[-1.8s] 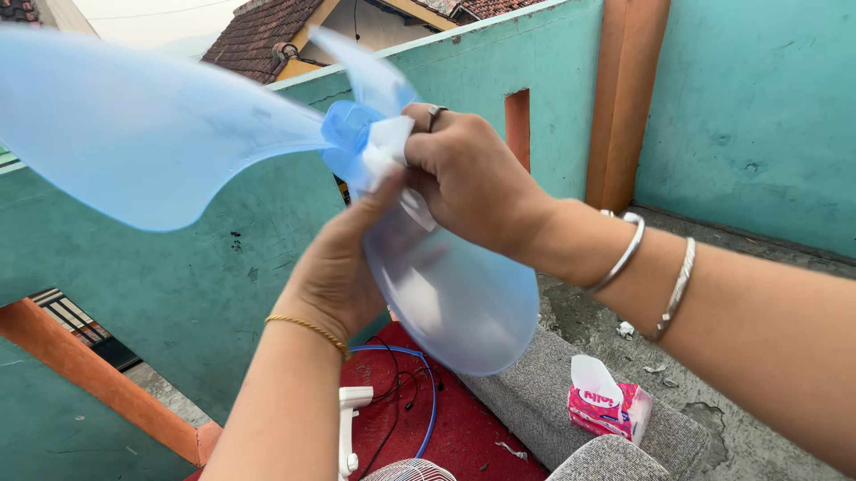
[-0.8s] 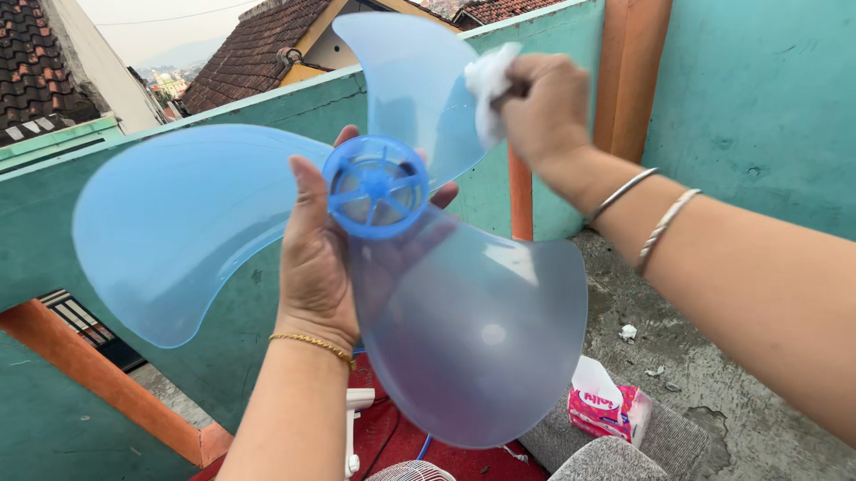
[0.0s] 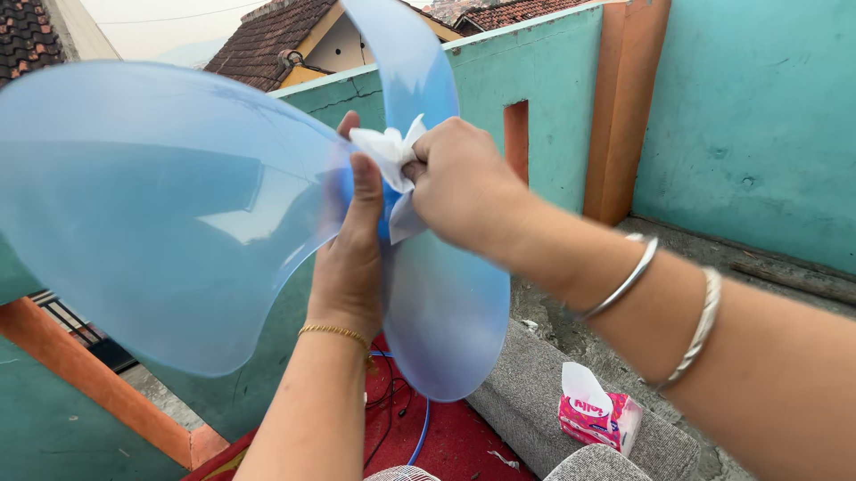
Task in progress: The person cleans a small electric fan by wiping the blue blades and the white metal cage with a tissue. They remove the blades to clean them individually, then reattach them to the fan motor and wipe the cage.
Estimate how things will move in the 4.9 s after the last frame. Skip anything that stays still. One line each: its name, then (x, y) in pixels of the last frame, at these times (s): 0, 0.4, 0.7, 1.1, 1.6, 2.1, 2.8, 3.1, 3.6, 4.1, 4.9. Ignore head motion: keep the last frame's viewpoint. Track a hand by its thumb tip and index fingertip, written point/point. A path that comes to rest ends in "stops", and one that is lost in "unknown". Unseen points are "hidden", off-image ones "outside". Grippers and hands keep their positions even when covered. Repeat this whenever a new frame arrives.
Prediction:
blue three-blade fan propeller: (374, 194) (393, 213) (374, 190) (356, 179) (366, 211) (353, 178) (347, 174) (346, 149) (357, 172) (385, 204) (283, 172)
crumpled white tissue: (391, 154) (340, 146) (447, 50) (381, 211) (318, 177) (406, 133) (385, 196) (347, 182) (397, 132) (382, 149) (470, 159)
left hand: (342, 162)/(348, 125) (385, 177)/(369, 144) (302, 182)/(329, 132) (290, 171)/(334, 133) (317, 156)/(355, 144) (287, 131)/(352, 127) (241, 147)/(366, 136) (266, 133)/(357, 129) (268, 141)/(350, 115) (352, 157)/(373, 137) (217, 150)/(265, 142)
right hand: (404, 173)/(406, 175) (383, 146)/(372, 137) (465, 36)/(451, 41) (405, 208)/(403, 209) (354, 163)/(333, 150) (404, 129)/(375, 113) (388, 189)/(377, 190) (380, 214)/(366, 215) (412, 126)/(392, 118) (403, 157)/(390, 155) (461, 182)/(455, 187)

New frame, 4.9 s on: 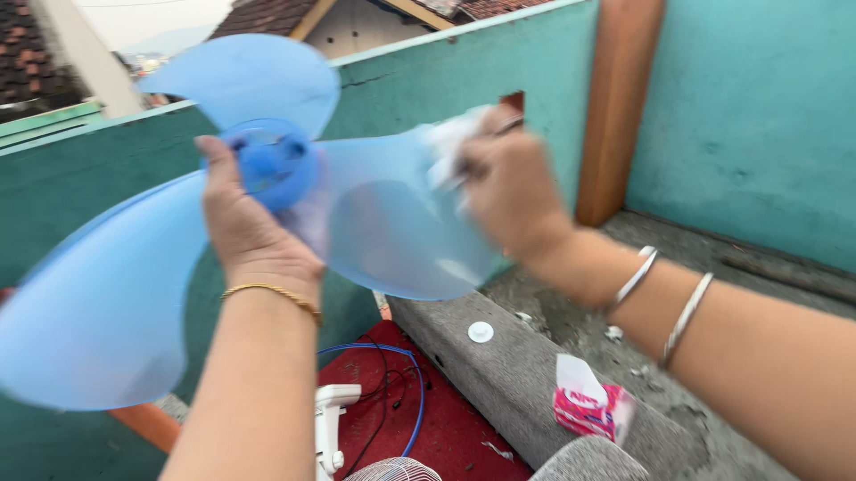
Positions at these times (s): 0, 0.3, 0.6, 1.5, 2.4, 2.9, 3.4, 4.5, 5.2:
blue three-blade fan propeller: (265, 163) (263, 159) (239, 166) (194, 153) (299, 152) (276, 197) (365, 190) (306, 165) (313, 212)
crumpled white tissue: (455, 150) (353, 203) (497, 145) (320, 332) (334, 124) (292, 206) (4, 106) (317, 121) (297, 143)
left hand: (195, 140)/(246, 133) (196, 131)/(242, 120) (171, 146)/(213, 137) (77, 197)/(227, 111) (231, 135)/(308, 125) (265, 173)/(297, 162) (334, 190)/(344, 168) (234, 137)/(323, 118) (243, 178)/(338, 162)
right hand: (446, 173)/(440, 178) (388, 219)/(390, 214) (492, 128)/(475, 138) (343, 391)/(306, 310) (360, 132)/(315, 118) (307, 198)/(283, 187) (133, 181)/(13, 140) (328, 139)/(288, 109) (349, 141)/(322, 137)

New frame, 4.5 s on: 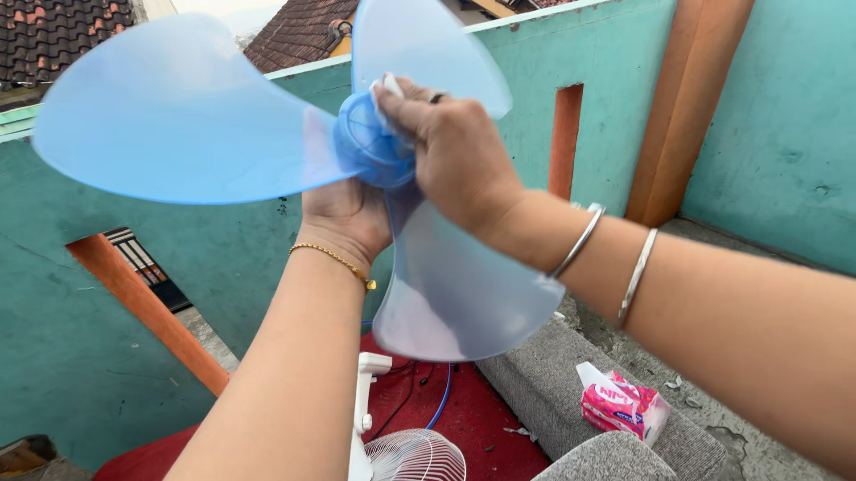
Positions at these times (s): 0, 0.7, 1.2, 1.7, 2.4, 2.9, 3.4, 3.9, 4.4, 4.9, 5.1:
blue three-blade fan propeller: (372, 139) (374, 185) (401, 219) (396, 216) (380, 281) (438, 311) (397, 371) (427, 315) (454, 305) (421, 380) (417, 386)
crumpled white tissue: (389, 96) (366, 117) (320, 137) (472, 36) (442, 267) (473, 328) (427, 390) (450, 338) (484, 326) (451, 393) (447, 394)
white fan body with rear wire cage: (381, 454) (381, 454) (381, 454) (381, 454) (381, 454) (346, 457) outside (336, 402) (353, 405) (368, 430) (371, 432)
left hand: (310, 108)/(392, 95) (315, 147)/(402, 139) (357, 167)/(425, 178) (336, 166)/(437, 173) (340, 256)/(398, 252) (415, 457)/(404, 418) outside (361, 422)/(396, 383) (281, 384)/(267, 353) (264, 377)/(267, 347) (264, 399)/(267, 361)
right hand: (397, 114)/(364, 82) (414, 118)/(390, 112) (356, 132)/(335, 119) (499, 13)/(504, 4) (408, 291)/(417, 251) (432, 287)/(433, 305) (397, 333)/(384, 368) (437, 279)/(423, 302) (462, 275)/(449, 295) (415, 360)/(412, 378) (407, 370)/(408, 381)

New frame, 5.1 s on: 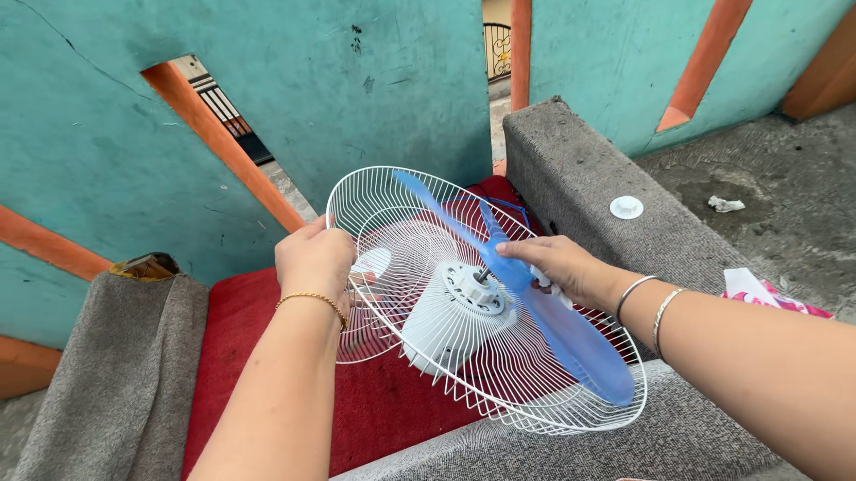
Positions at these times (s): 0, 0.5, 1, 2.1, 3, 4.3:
blue three-blade fan propeller: (510, 267) (529, 252) (526, 245) (495, 277) (501, 256) (422, 330)
crumpled white tissue: (546, 282) (563, 270) (562, 255) (510, 257) (551, 245) (444, 312)
white fan body with rear wire cage: (464, 305) (464, 302) (464, 300) (458, 340) (468, 301) (438, 371)
round white blade cap: (626, 207) (626, 207) (626, 207) (626, 207) (626, 207) (429, 312)
left hand: (345, 248)/(349, 209) (355, 226)/(362, 196) (368, 223)/(362, 190) (363, 249)/(374, 212) (370, 208)/(373, 174) (290, 398)/(296, 377)
right hand: (502, 247)/(499, 260) (533, 219)/(531, 245) (520, 216)/(522, 242) (499, 279)/(482, 242) (526, 219)/(527, 227) (438, 313)/(430, 300)

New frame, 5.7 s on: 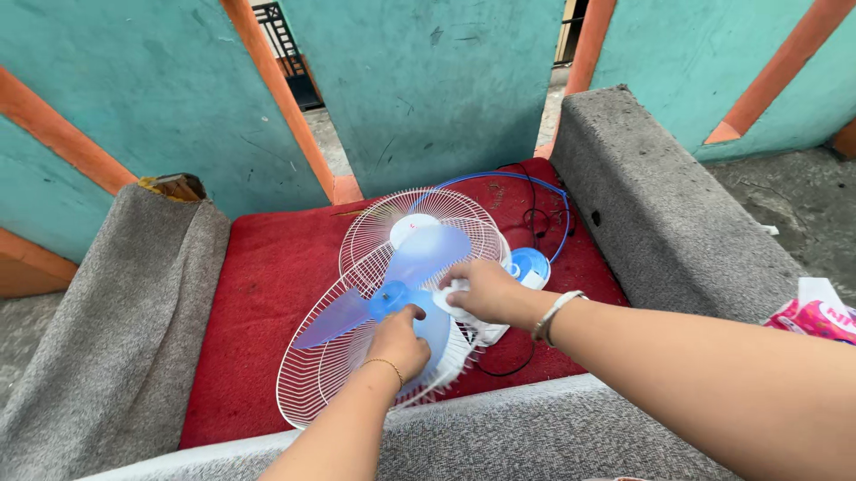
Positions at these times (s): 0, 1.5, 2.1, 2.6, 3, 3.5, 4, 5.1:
blue three-blade fan propeller: (392, 302) (343, 304) (451, 174) (451, 174) (451, 174) (451, 174) (451, 174) hidden
crumpled white tissue: (459, 305) (499, 393) (531, 202) outside outside outside outside hidden
white fan body with rear wire cage: (421, 334) (382, 308) hidden hidden hidden hidden hidden hidden
round white blade cap: (448, 297) hidden (497, 172) outside outside outside outside hidden
left hand: (416, 341)/(418, 315) (451, 324)/(449, 311) (455, 159)/(494, 144) outside outside outside outside unknown
right hand: (449, 302)/(445, 287) (464, 400)/(468, 394) (512, 135)/(517, 146) outside outside outside outside unknown

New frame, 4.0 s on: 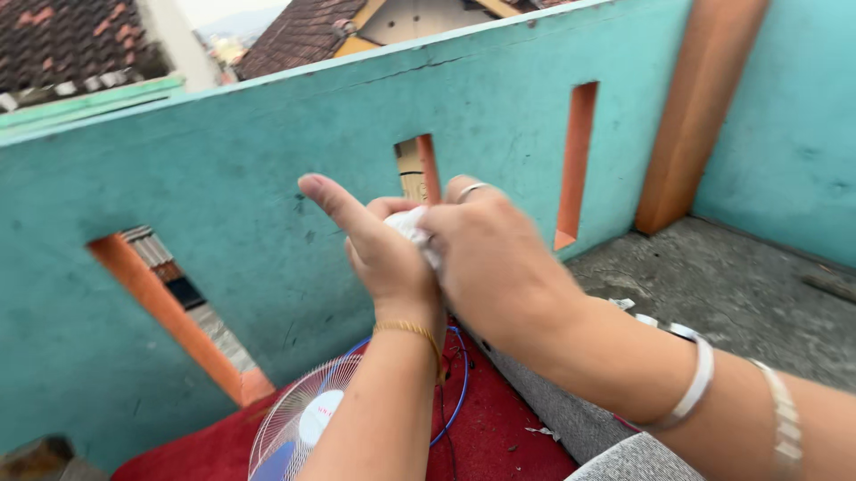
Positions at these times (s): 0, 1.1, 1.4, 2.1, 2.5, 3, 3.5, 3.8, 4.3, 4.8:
crumpled white tissue: (417, 230) (476, 99) (388, 156) (468, 151) (408, 230) (447, 158) (420, 134) (417, 162) (399, 189) (435, 169)
round white blade cap: (404, 224) (417, 172) (371, 156) (399, 205) (396, 210) (421, 227) (378, 194) (405, 204) (367, 185) (380, 214)
left hand: (305, 182)/(419, 213) (257, 106)/(427, 132) (272, 101)/(431, 126) (336, 166)/(391, 169) (310, 166)/(410, 162) (354, 169)/(434, 173) (302, 138)/(386, 114) (339, 166)/(401, 131) (312, 167)/(362, 127) (306, 204)/(380, 164)
right hand: (439, 243)/(427, 243) (483, 85)/(471, 74) (407, 179)/(389, 164) (475, 147)/(462, 155) (415, 242)/(397, 226) (460, 151)/(446, 137) (449, 147)/(426, 130) (432, 180)/(406, 167) (395, 203)/(381, 165) (451, 171)/(441, 175)

